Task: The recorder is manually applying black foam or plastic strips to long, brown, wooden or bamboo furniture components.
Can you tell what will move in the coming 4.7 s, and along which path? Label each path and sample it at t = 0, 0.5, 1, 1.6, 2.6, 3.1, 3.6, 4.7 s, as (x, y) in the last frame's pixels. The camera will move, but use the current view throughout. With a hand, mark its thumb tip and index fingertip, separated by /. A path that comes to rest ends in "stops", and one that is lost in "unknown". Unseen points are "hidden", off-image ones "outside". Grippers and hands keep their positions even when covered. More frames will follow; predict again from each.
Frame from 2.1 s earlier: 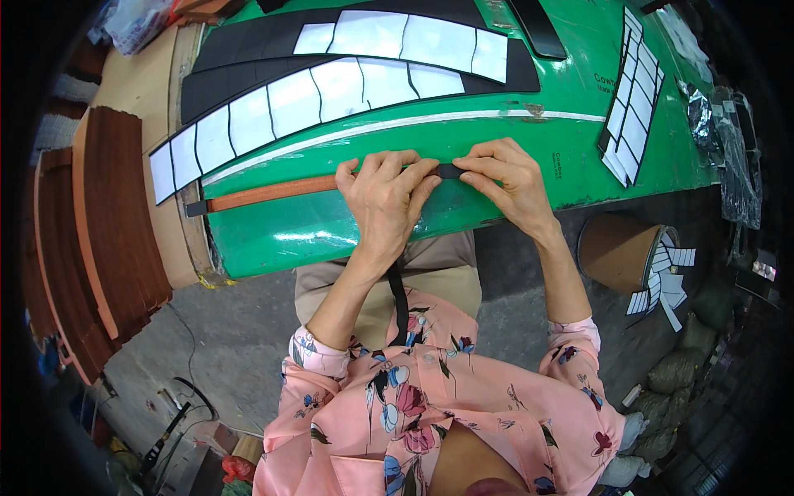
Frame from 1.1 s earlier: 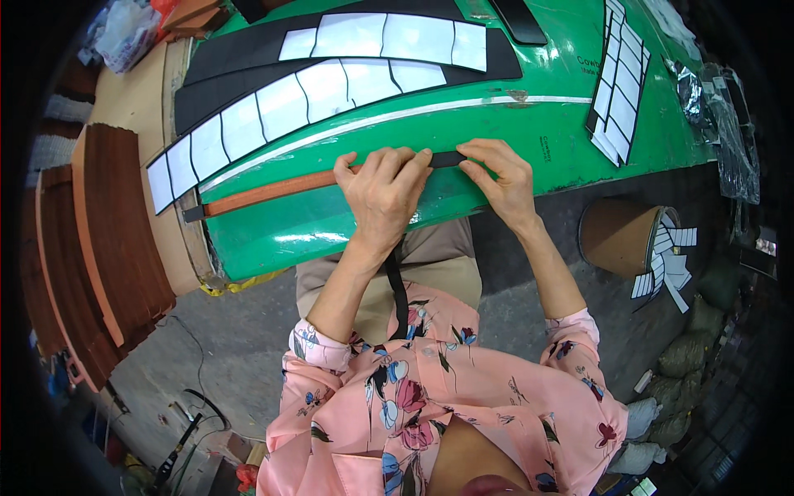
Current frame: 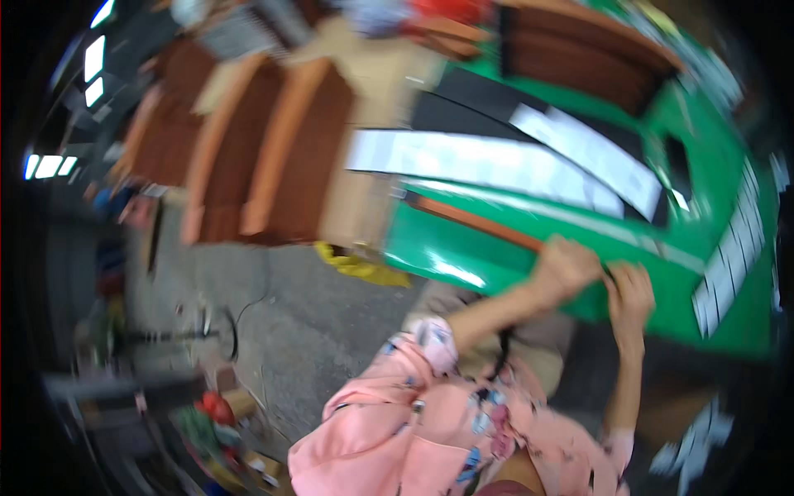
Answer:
small black foam pad: (607, 274) (592, 266) (591, 265) (594, 264) (581, 289) (610, 275) (586, 263) (584, 261)
left hand: (587, 274)/(590, 268) (577, 268)/(585, 255) (575, 265)/(584, 253) (575, 266)/(584, 251) (568, 298)/(578, 280) (565, 268)/(573, 242) (572, 265)/(573, 252) (573, 264)/(575, 251)
right hand: (608, 278)/(611, 266) (598, 276)/(607, 260) (600, 274)/(608, 264) (611, 269)/(613, 258) (585, 306)/(593, 289) (606, 290)/(617, 273) (595, 273)/(600, 261) (593, 272)/(597, 260)

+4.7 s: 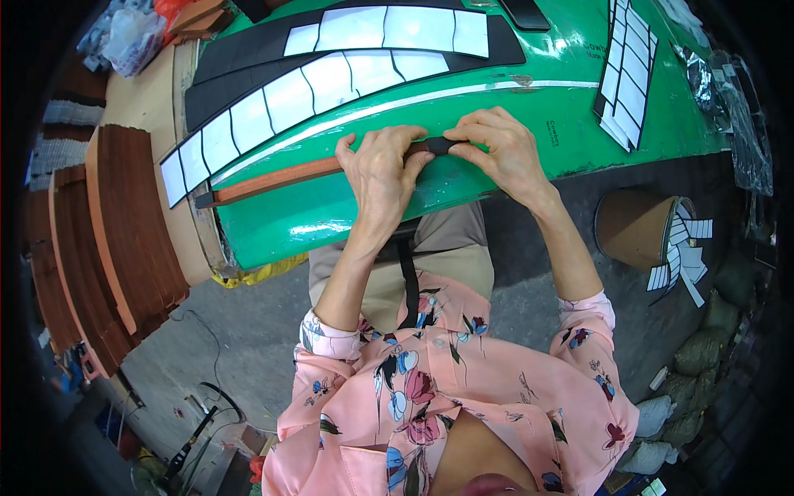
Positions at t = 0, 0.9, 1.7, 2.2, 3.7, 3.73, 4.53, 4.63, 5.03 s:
curved brown wooden slat: (323, 167) (325, 167) (321, 168) (319, 159) (336, 114) stops
curved brown wooden slat: (101, 229) (101, 229) (101, 229) (101, 229) (101, 229) (101, 229) (69, 219) (154, 154) (394, 112)
small black foam pad: (438, 145) (450, 145) (447, 147) (455, 142) hidden hidden hidden hidden hidden
left hand: (427, 154)/(421, 140) (426, 156)/(430, 144) (437, 151)/(430, 151) (362, 166)/(366, 142) (227, 158)/(215, 145) (210, 180)/(195, 164) (98, 283)/(76, 277) (178, 248)/(148, 226) (329, 200)/(277, 173)
right hand: (456, 151)/(454, 136) (468, 152)/(465, 136) (461, 140)/(463, 122) (470, 127)/(458, 125) (512, 86)/(506, 77) (516, 90)/(510, 79) (405, 128)/(392, 111) (325, 169)/(319, 128) (428, 147)/(426, 112)

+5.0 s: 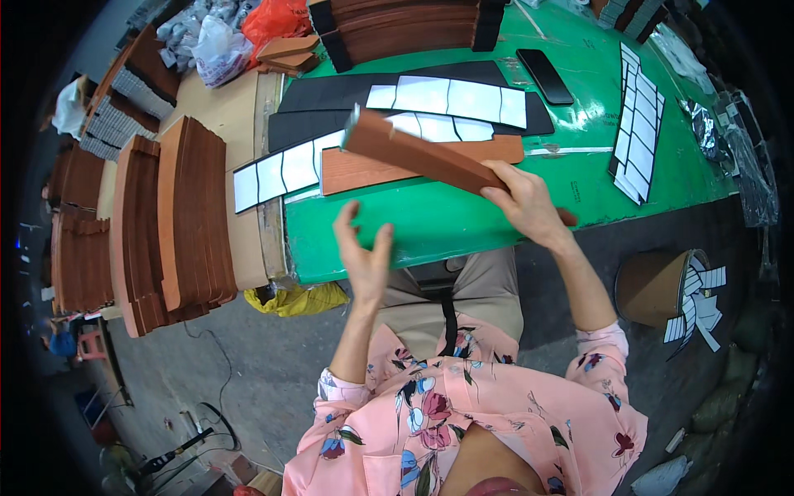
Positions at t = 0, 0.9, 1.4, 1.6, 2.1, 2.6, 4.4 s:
curved brown wooden slat: (453, 167) (477, 216) (472, 216) (471, 215) (475, 204) (438, 210) hidden
small black foam pad: hidden hidden hidden (387, 79) (422, 147) (540, 160) hidden
black foam sheet with white patches: (412, 94) (398, 96) stops
left hand: (396, 231)/(355, 201) (403, 236)/(391, 216) (404, 236)/(392, 215) (405, 233)/(391, 214) (400, 224)/(386, 210) (333, 227)/(328, 212) unknown
right hand: (482, 194)/(481, 167) (392, 91)/(391, 85) (398, 85)/(394, 83) (397, 78)/(397, 76) (424, 142)/(416, 149) (540, 170)/(534, 161) unknown

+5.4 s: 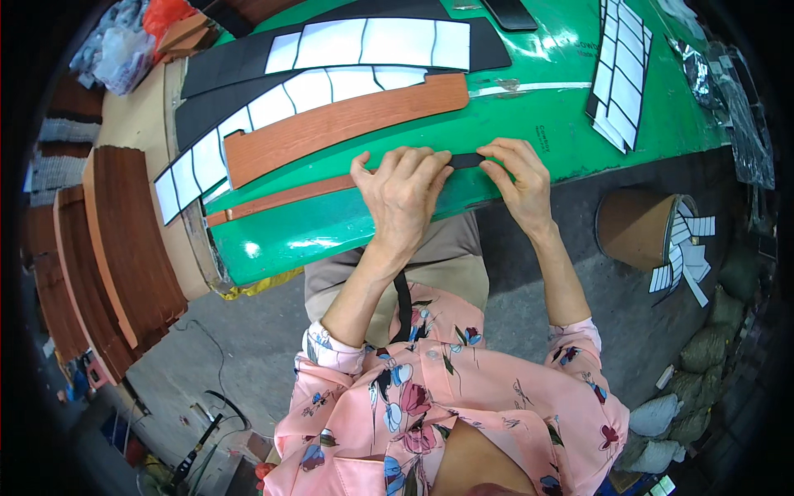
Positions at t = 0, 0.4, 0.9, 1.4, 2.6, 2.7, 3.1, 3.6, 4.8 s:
curved brown wooden slat: (335, 184) (342, 185) (341, 181) (342, 180) (339, 179) (339, 179) (339, 179) (340, 180) (353, 171)
small black foam pad: (465, 160) (475, 162) (469, 162) (466, 162) (464, 165) (464, 164) (465, 164) (466, 164) (481, 151)
left hand: (446, 170)/(444, 157) (450, 176)/(462, 161) (449, 175)/(450, 159) (447, 174)/(450, 159) (446, 172)/(450, 159) (446, 172)/(450, 159) (447, 172)/(451, 160) (447, 173)/(451, 160) (236, 216)/(207, 208)

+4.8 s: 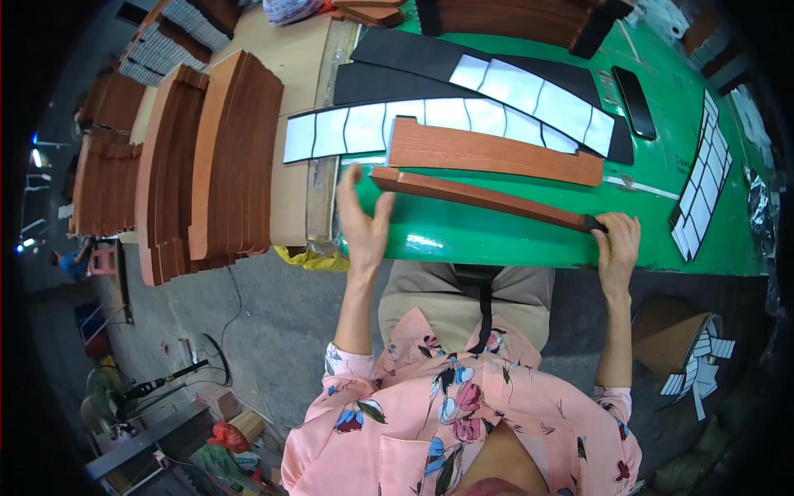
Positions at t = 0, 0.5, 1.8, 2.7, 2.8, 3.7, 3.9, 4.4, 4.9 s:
curved brown wooden slat: (490, 200) (517, 210) (525, 217) (533, 210) (532, 212) (538, 211) (545, 210) (542, 211) (516, 202)
small black foam pad: (595, 223) hidden (621, 216) (608, 205) (607, 207) (616, 207) (627, 204) (635, 212) (626, 191)
small black foam pad: hidden hidden hidden (451, 217) (452, 218) (458, 215) (452, 216) (440, 217) (403, 180)
left hand: (383, 191)/(356, 170) (434, 215)/(424, 198) (426, 215)/(415, 203) (450, 226)/(444, 206) (451, 227)/(445, 207) (449, 225)/(449, 211) (441, 231)/(448, 216) (416, 224)/(418, 206) (381, 190)/(387, 196)
right hand: (597, 231)/(602, 220) (562, 153)/(557, 148) (569, 117)/(566, 111) (458, 226)/(461, 209) (458, 226)/(460, 210) (473, 230)/(467, 213) (467, 232)/(459, 218) (660, 217)/(667, 204) (636, 210)/(633, 197)

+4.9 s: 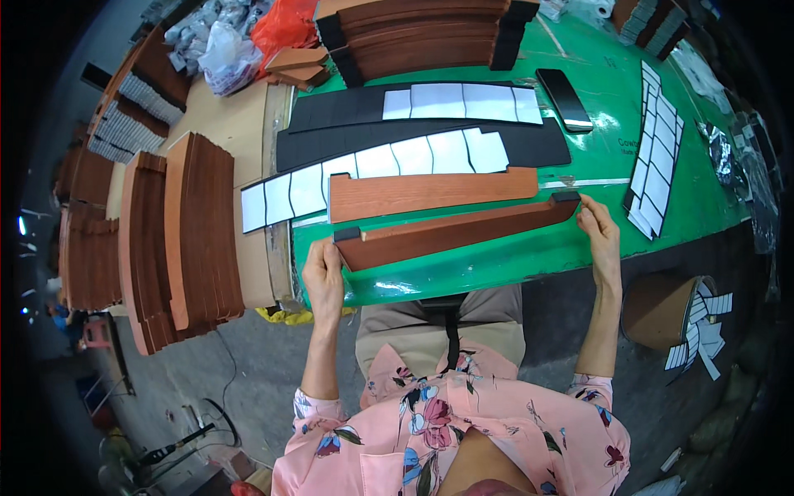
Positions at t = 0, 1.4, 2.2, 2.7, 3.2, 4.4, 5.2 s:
curved brown wooden slat: (459, 232) (438, 184) stops
curved brown wooden slat: (175, 229) (175, 229) (195, 184) (478, 227) (487, 247) (494, 246) (500, 252)
small black foam pad: hidden hidden hidden hidden hidden (500, 201) (424, 259)
left hand: (331, 244)/(339, 249) (225, 237)/(214, 223) (229, 241)/(198, 208) (396, 256)/(355, 223) (409, 259)/(400, 241) (414, 259)/(405, 240) (415, 268)/(406, 249)
right hand: (584, 210)/(580, 197) (569, 194)/(570, 175) (469, 234)/(459, 213) (499, 247)/(503, 224) (500, 160)/(497, 149) (501, 188)/(489, 185) (427, 265)/(424, 249)

